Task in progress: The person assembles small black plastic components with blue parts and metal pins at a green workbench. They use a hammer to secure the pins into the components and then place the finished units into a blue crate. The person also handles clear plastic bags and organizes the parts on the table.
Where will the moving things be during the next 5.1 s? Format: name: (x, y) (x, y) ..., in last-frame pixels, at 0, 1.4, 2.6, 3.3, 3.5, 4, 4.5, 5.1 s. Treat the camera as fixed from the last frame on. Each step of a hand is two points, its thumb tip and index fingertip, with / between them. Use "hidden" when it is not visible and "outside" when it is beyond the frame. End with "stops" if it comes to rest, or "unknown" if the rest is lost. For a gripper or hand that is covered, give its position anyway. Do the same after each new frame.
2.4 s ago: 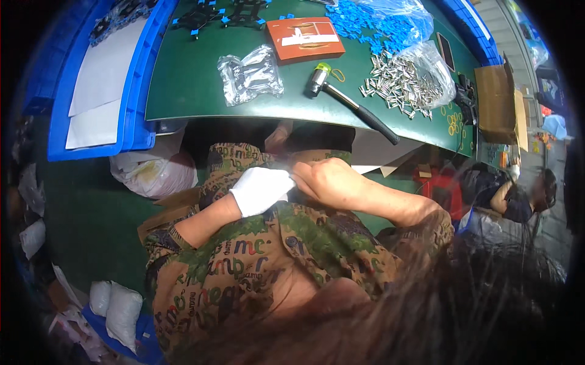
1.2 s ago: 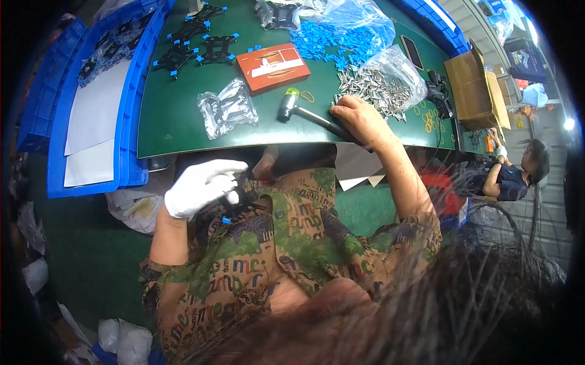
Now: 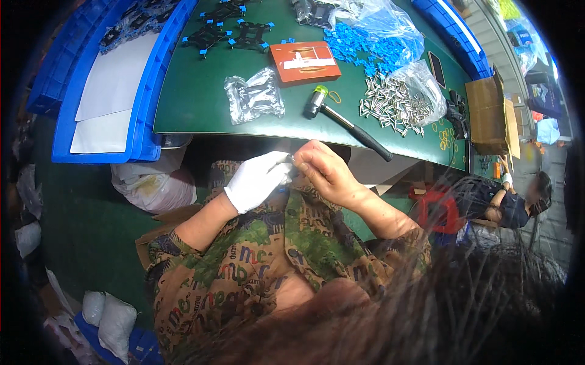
small metal pin: (292, 159) (277, 164) hidden hidden hidden hidden hidden hidden
left hand: (285, 169)/(290, 163) (272, 176)/(270, 178) (280, 188)/(276, 190) (282, 196)/(278, 194) (281, 197)/(280, 197) (282, 202)/(281, 196) (286, 203)/(280, 201) (289, 209)/(282, 207)
right hand: (300, 167)/(297, 163) (287, 171)/(281, 159) (361, 69)/(359, 64) (310, 138)/(304, 134) (293, 185)/(284, 178) (292, 193)/(284, 187) (292, 198)/(285, 191) (292, 206)/(285, 198)

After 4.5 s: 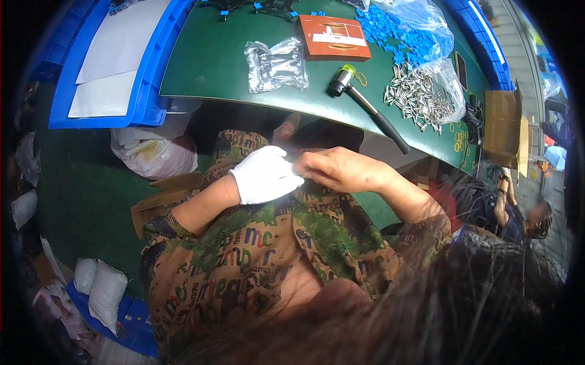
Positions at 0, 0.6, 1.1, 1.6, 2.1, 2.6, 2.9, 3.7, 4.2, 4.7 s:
black X-shaped plastic bracket: hidden hidden (256, 176) (299, 152) (304, 155) (314, 173) (312, 176) (293, 180) stops
small blue plastic clip: hidden hidden hidden (294, 179) (298, 180) (297, 196) (294, 199) (271, 193) stops
small blue plastic clip: hidden hidden hidden (320, 150) (323, 155) (335, 177) (332, 182) (308, 189) stops
small metal pin: hidden hidden hidden hidden (391, 90) (310, 137) (309, 144) hidden hidden hidden
left hand: (296, 182)/(289, 179) (299, 189)/(291, 186) (266, 166)/(274, 163) (287, 142)/(299, 138) (294, 144)/(305, 144) (308, 152)/(308, 162) (311, 156)/(309, 166) (293, 167)/(289, 168) (289, 172)/(295, 171) (282, 169)/(289, 167)
right hand: (305, 179)/(298, 170) (304, 187)/(296, 178) (326, 146)/(326, 131) (391, 101)/(388, 91) (391, 95)/(390, 90) (316, 144)/(305, 141) (314, 148)/(304, 144) (303, 161)/(297, 149) (297, 161)/(294, 148) (294, 158)/(289, 147)

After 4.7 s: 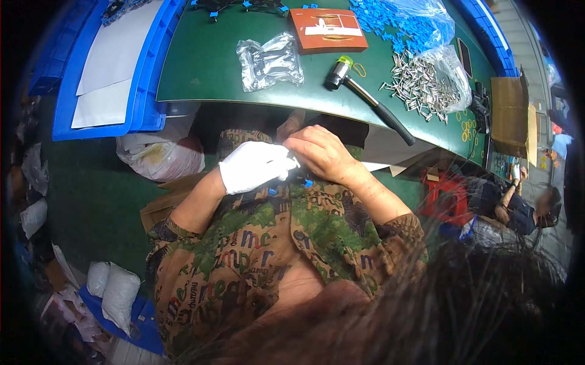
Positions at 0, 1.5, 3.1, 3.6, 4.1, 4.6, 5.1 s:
black X-shaped plastic bracket: (292, 178) (288, 184) (290, 187) (295, 191) (298, 192) (298, 193) (299, 197)
small blue plastic clip: (272, 192) (271, 199) (273, 196) (283, 200) hidden hidden hidden
small blue plastic clip: (308, 183) (306, 193) (308, 196) (309, 200) (311, 202) (311, 201) (313, 206)
small blue plastic clip: hidden hidden hidden (365, 63) (306, 166) (305, 168) (304, 172)
left hand: (283, 166)/(290, 164) (287, 172)/(289, 174) (295, 169)/(288, 178) (293, 180)/(294, 176) (302, 180)/(295, 178) (300, 179)/(296, 178) (301, 185)/(297, 185)
right hand: (295, 155)/(288, 144) (332, 142)/(329, 130) (370, 52)/(382, 57) (366, 71)/(371, 72) (315, 167)/(320, 164) (314, 169)/(320, 166) (311, 181)/(322, 175)

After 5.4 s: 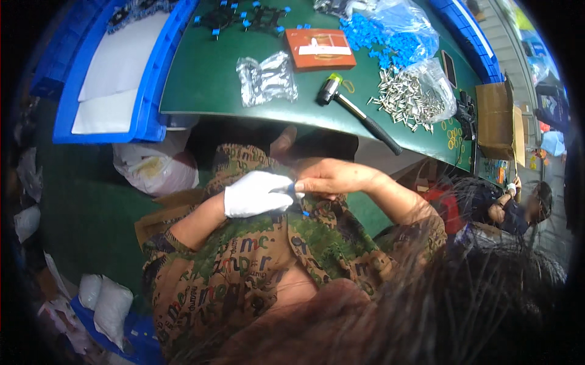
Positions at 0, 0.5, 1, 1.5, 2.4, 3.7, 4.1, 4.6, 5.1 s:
black X-shaped plastic bracket: (294, 200) (317, 42) (338, 37) (336, 37) (325, 41) (318, 37) (227, 50) (217, 58) (218, 59)
mallet with yellow tip and black handle: (356, 112) (354, 108) (396, 93) (419, 54) (396, 90) (372, 90) (352, 100) (355, 103) (354, 107)
left hand: (288, 201)/(295, 195) (300, 50)/(307, 42) (329, 38)/(324, 33) (331, 42)/(320, 37) (311, 43)/(302, 36) (307, 33)/(298, 28) (222, 43)/(214, 29) (212, 48)/(201, 39) (209, 55)/(202, 44)
right hand: (296, 187)/(310, 194) (349, 111)/(356, 102) (394, 88)/(385, 83) (391, 51)/(396, 33) (392, 92)/(397, 77) (365, 90)/(367, 82) (342, 100)/(351, 96) (341, 96)/(346, 84) (387, 16)/(386, 15)

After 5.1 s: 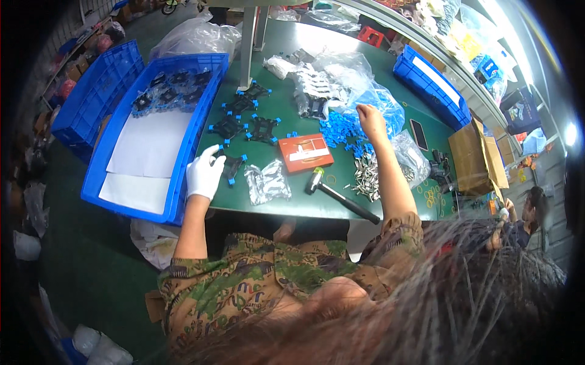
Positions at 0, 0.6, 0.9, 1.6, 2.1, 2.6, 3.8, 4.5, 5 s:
black X-shaped plastic bracket: (228, 128) (228, 128) (228, 128) (228, 128) (228, 128) (228, 128) (213, 110) (231, 159) (231, 164)
small clear plastic bag: hidden hidden (349, 106) (234, 162) (233, 166) (240, 167) (222, 163) (240, 175) (240, 175)
left hand: (223, 159)/(216, 148) (222, 165)/(217, 155) (225, 167)/(223, 158) (224, 158)/(220, 148) (212, 164)/(210, 160) (230, 170)/(225, 158) (214, 112)/(208, 97) (221, 157)/(208, 137) (226, 165)/(217, 158)
right hand: (357, 109)/(357, 108) (349, 90)/(355, 84) (353, 99)/(357, 100) (236, 146)/(232, 139) (240, 153)/(239, 140) (244, 158)/(243, 142) (236, 180)/(234, 164) (254, 156)/(253, 150) (254, 160)/(252, 154)

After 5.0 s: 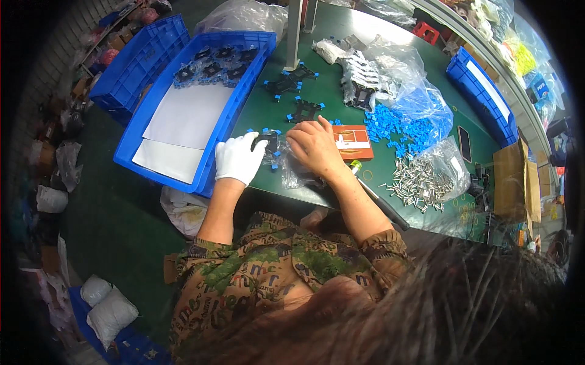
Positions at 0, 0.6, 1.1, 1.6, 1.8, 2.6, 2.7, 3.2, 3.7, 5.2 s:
small clear plastic bag: hidden hidden hidden hidden hidden (381, 108) (353, 110) (292, 134) (284, 144) (262, 133)
left hand: (262, 144)/(254, 137) (259, 153)/(256, 146) (269, 158)/(263, 143) (276, 164)/(271, 141) (270, 159)/(266, 141) (264, 120)/(264, 113) (276, 112)/(275, 95) (281, 130)/(275, 128) (280, 151)/(267, 118) (266, 152)/(262, 142)
right hand: (291, 143)/(289, 137) (284, 167)/(294, 159) (288, 160)/(298, 157) (405, 103)/(403, 101) (399, 89)/(402, 82) (391, 97)/(379, 96) (366, 106)/(349, 107) (302, 140)/(299, 125) (299, 137)/(294, 126) (274, 150)/(275, 130)

